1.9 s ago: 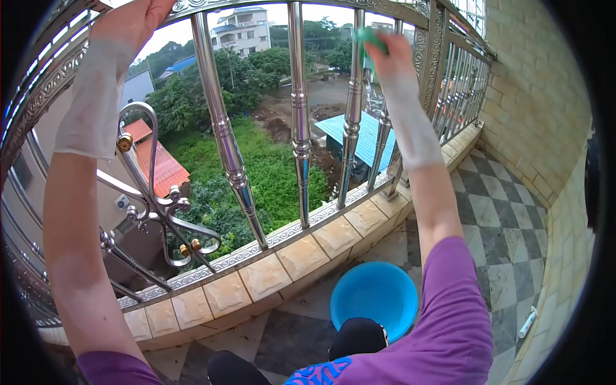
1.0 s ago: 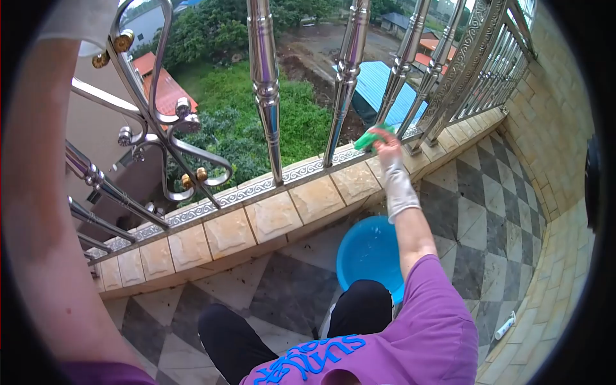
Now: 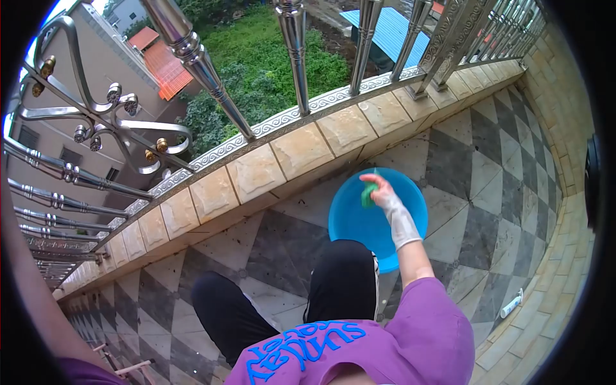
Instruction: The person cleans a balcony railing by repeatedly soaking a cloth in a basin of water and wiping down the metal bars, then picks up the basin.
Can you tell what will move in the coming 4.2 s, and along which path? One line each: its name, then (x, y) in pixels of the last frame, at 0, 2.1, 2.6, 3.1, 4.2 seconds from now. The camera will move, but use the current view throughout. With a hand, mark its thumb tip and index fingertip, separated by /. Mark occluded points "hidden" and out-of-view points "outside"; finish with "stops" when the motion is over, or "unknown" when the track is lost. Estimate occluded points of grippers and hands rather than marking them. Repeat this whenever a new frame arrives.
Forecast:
blue plastic basin: (376, 220) (376, 220) (376, 220) hidden (462, 173)
green cloth: (370, 194) hidden outside hidden (458, 171)

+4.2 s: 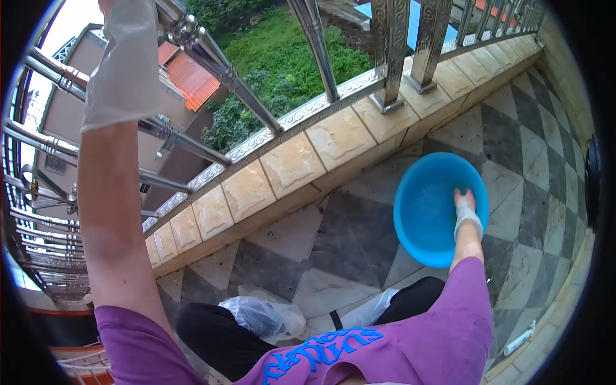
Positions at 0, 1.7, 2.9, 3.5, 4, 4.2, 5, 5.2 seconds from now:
green cloth: (461, 191) hidden hidden hidden (448, 228) (449, 228) outside hidden

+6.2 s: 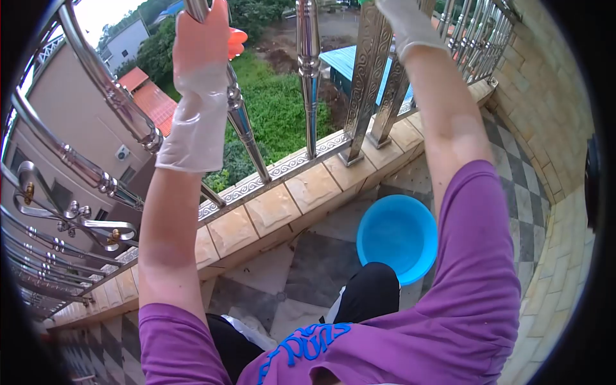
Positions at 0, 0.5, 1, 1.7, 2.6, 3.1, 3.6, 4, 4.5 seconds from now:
green cloth: (365, 3) (361, 124) (366, 104) (390, 220) (415, 205) (418, 161) (415, 104) (407, 52) hidden
left hand: outside/(223, 16) outside/(225, 13) outside/(226, 17) (220, 0)/(220, 23) (224, 8)/(220, 25) (232, 20)/(223, 23) (231, 20)/(226, 24) (222, 18)/(222, 29) (216, 19)/(216, 32)
right hand: outside (348, 121)/(365, 119) (352, 94)/(375, 90) (392, 214)/(400, 201) (416, 203)/(418, 196) outside (414, 78)/(392, 78) (413, 43)/(409, 39) outside

